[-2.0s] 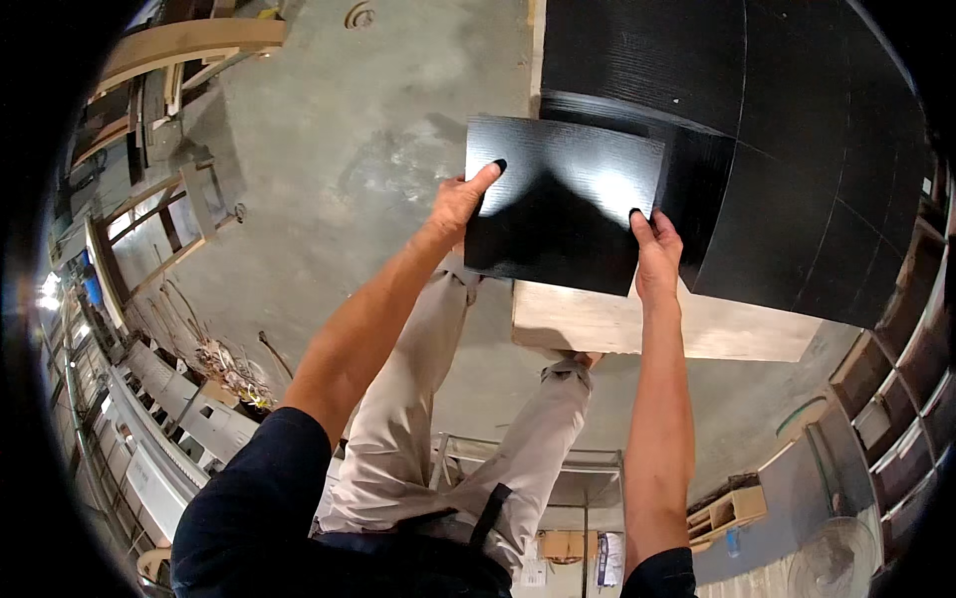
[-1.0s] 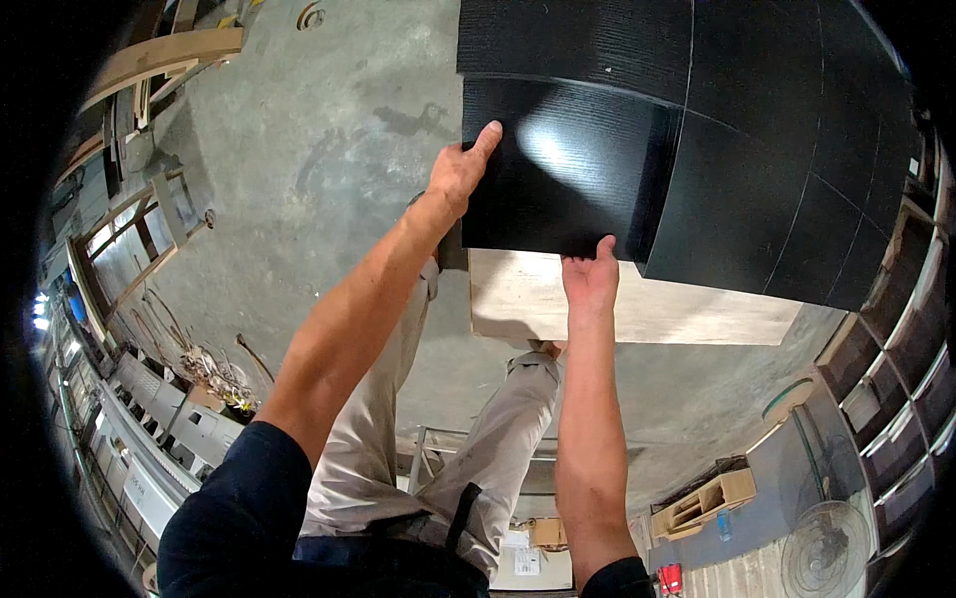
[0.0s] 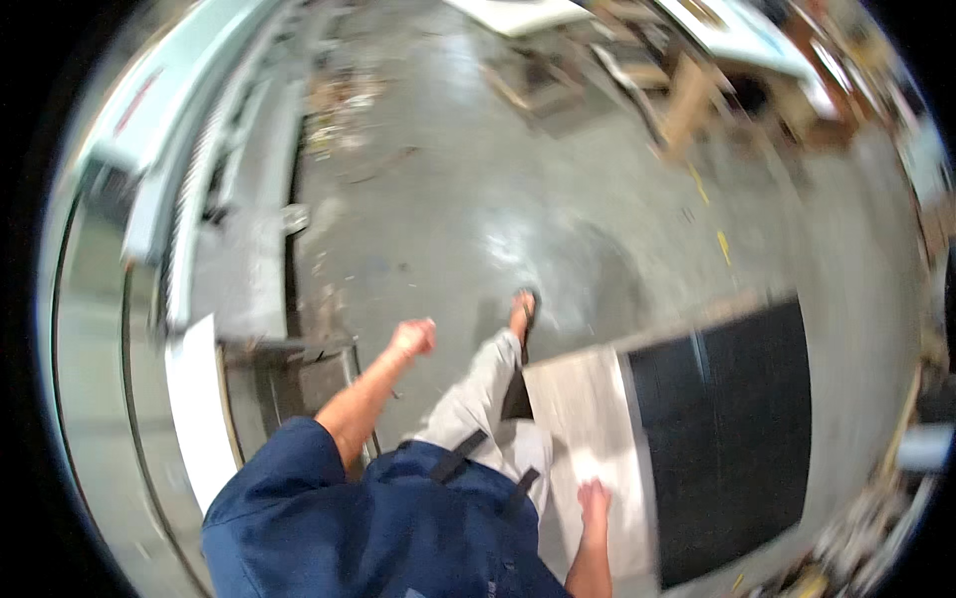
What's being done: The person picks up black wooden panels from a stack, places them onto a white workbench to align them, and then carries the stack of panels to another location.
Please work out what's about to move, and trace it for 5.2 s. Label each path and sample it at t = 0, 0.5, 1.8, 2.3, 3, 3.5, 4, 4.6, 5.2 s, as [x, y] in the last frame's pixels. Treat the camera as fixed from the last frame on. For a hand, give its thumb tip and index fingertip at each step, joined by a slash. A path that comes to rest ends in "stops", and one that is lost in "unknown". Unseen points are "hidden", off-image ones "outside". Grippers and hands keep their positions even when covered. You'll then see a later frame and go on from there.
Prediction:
black wooden panel: hidden [162, 357] [197, 380] [216, 383] [216, 383] hidden hidden hidden hidden
black wooden panel: hidden [172, 288] [172, 288] [170, 317] [201, 383] stops
left hand: [431, 321]/[431, 340] [384, 421]/[392, 427] [213, 380]/[207, 392] [205, 380]/[209, 386] [223, 414]/[215, 421] [232, 419]/[220, 421] [228, 419]/[221, 422] [223, 403]/[217, 401] [222, 404]/[223, 403]
right hand: [595, 478]/[588, 481] [590, 390]/[586, 399] [192, 314]/[199, 321] [192, 335]/[198, 340] [230, 340]/[218, 328] [224, 341]/[221, 336] stops

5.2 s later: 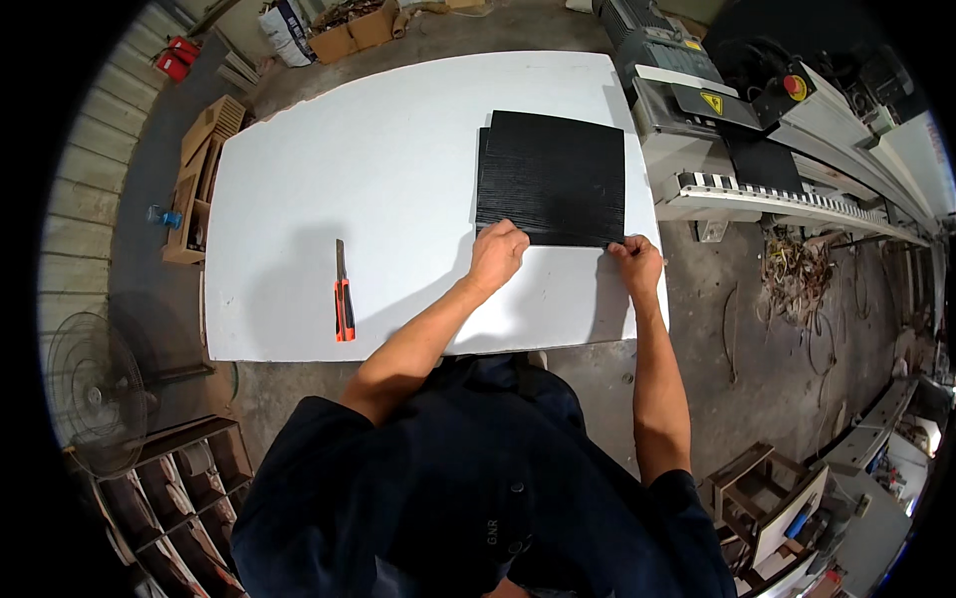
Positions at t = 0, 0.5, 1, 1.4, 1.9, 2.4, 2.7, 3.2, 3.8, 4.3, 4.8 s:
black wooden panel: [554, 176] [553, 178] [546, 187] [547, 188] [540, 201] [538, 198] [538, 198] hidden hidden hidden hidden
black wooden panel: [762, 160] [762, 160] [762, 160] [762, 160] [762, 160] [688, 139] [606, 179] [543, 196] stops
left hand: [523, 242]/[525, 246] [500, 245]/[489, 212] [483, 247]/[481, 224] [482, 247]/[481, 224] [481, 270]/[475, 241] [550, 250]/[541, 231] [567, 208]/[567, 199] [486, 217]/[480, 202] [481, 263]/[473, 227] stops
right hand: [612, 247]/[625, 247] [611, 252]/[622, 230] [612, 259]/[618, 251] [610, 260]/[618, 251] [623, 236]/[627, 238] [653, 173]/[644, 182] [561, 248]/[559, 261] [618, 260]/[619, 274] [613, 270]/[620, 256] [611, 266]/[621, 257] [605, 269]/[617, 257]

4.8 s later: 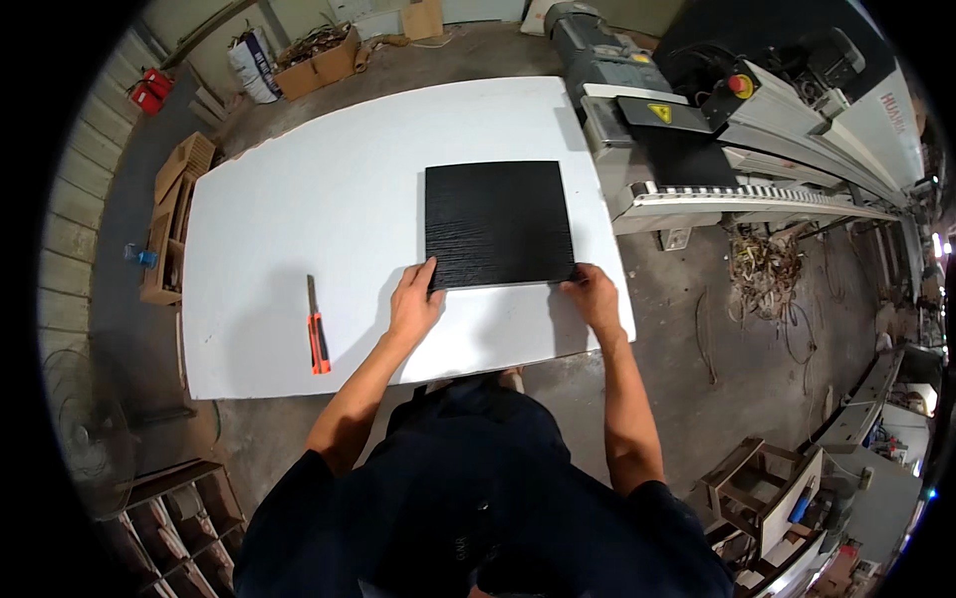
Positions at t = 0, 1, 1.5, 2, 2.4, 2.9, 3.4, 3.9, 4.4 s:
black wooden panel: [684, 155] [613, 159] [515, 220] [499, 221] [497, 224] [492, 219] [492, 220] [504, 219] [506, 220]
left hand: [439, 293]/[432, 260] [501, 259]/[496, 246] [462, 245]/[467, 239] [446, 288]/[434, 245] [448, 289]/[433, 252] [445, 263]/[427, 245] [450, 268]/[432, 250] [451, 284]/[436, 247] [435, 295]/[433, 251]
right hand: [566, 286]/[577, 273] [586, 203]/[584, 210] [558, 266]/[556, 276] [571, 284]/[583, 264] [573, 283]/[582, 271] [581, 248]/[578, 250] [582, 250]/[582, 250] [571, 249]/[569, 256] [566, 248]/[563, 254]

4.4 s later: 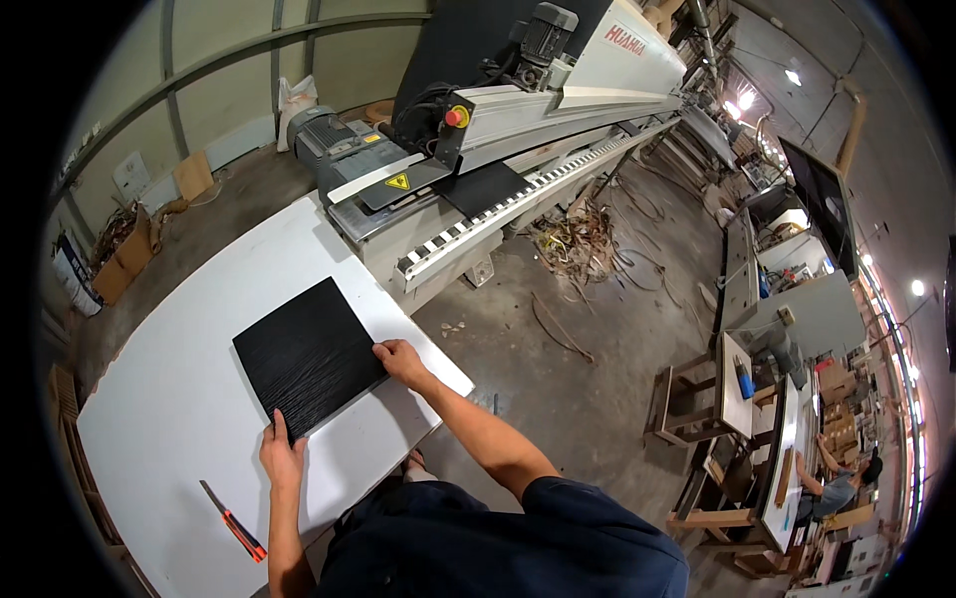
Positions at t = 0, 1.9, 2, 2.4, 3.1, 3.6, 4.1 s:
black wooden panel: [482, 188] [277, 366] [280, 366] hidden hidden hidden hidden
stack of black wooden panels: hidden hidden hidden [305, 356] [383, 452] [357, 418] [328, 384]
left hand: [300, 446]/[276, 411] [278, 404]/[274, 395] [282, 406]/[274, 401] [271, 379]/[269, 378] [335, 457]/[332, 439] [302, 419]/[293, 375] [278, 421]/[247, 371]
right hand: [375, 346]/[377, 351] [387, 328]/[388, 326] [388, 322]/[390, 320] [351, 328]/[365, 334] [434, 433]/[436, 443] [424, 408]/[429, 384] [397, 388]/[402, 344]

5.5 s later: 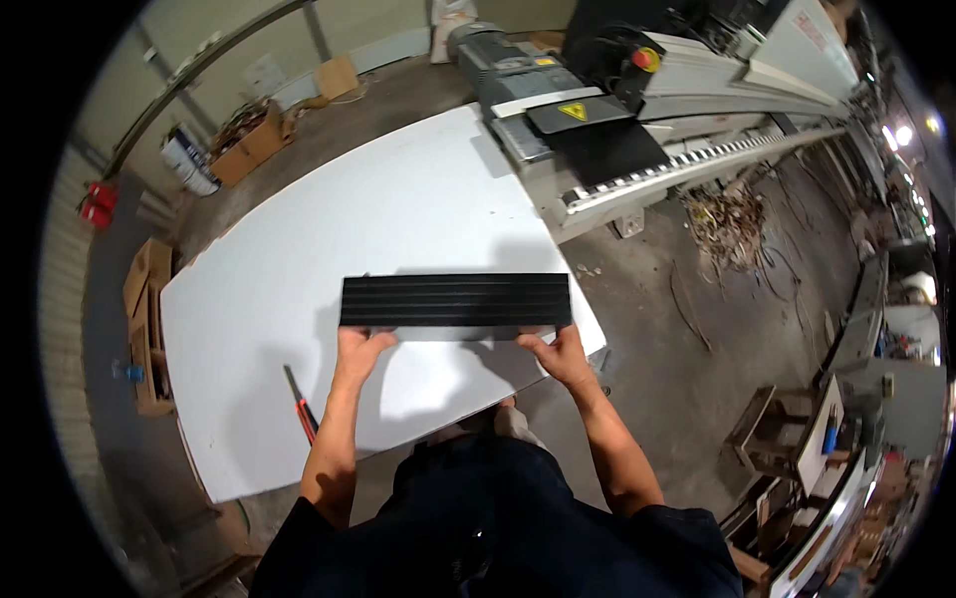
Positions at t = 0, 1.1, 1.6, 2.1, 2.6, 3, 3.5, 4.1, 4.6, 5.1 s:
black wooden panel: hidden hidden hidden hidden hidden hidden hidden outside [563, 593] [511, 585]
stack of black wooden panels: [456, 303] [558, 566] outside outside outside outside outside outside outside outside
left hand: [386, 340]/[385, 306] [590, 548]/[597, 535] outside/[594, 587] [592, 595]/[595, 582] outside/[588, 589] outside/[584, 591] outside/[582, 592] outside [593, 596]/[591, 590] [540, 591]/[540, 585]
right hand: [519, 341]/[540, 296] [532, 595]/[540, 590] outside outside outside/[520, 595] outside outside outside [523, 595]/[517, 591] [465, 585]/[461, 581]

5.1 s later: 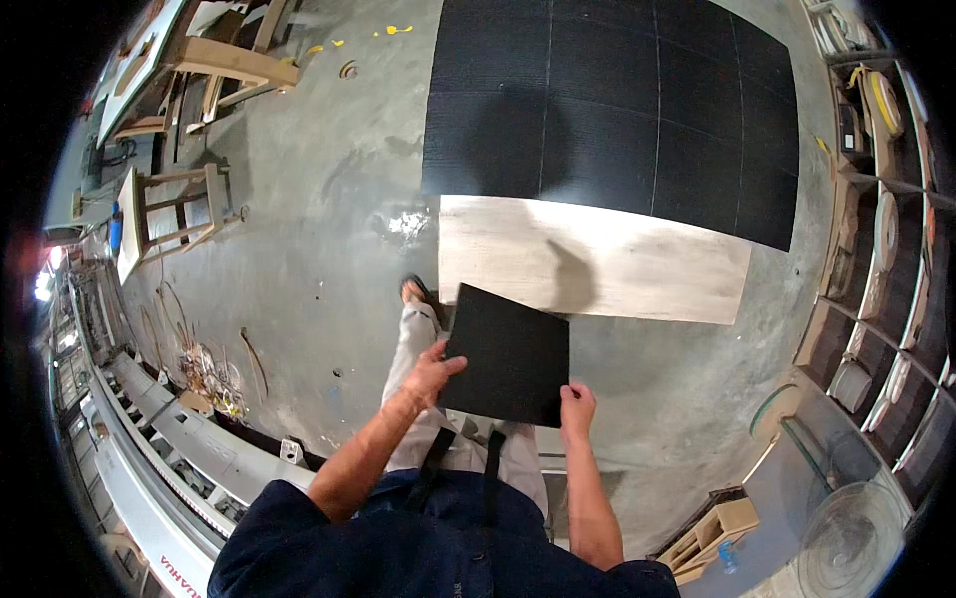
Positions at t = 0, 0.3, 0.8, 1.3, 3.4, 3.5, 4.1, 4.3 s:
black wooden panel: [506, 356] [541, 411] [611, 408] [688, 321] [715, 256] stops
left hand: [462, 360]/[464, 344] [497, 418]/[504, 400] [574, 423]/[577, 413] [655, 334]/[654, 337] [678, 281]/[681, 289] [677, 282]/[680, 292] [656, 426]/[657, 433] [629, 440]/[631, 441]
right hand: [564, 387]/[567, 385] [584, 433]/[584, 431] [639, 435]/[643, 430] [670, 420]/[681, 416] [714, 417]/[715, 412] [712, 416]/[713, 411] [710, 406]/[715, 396] [710, 424]/[721, 413]

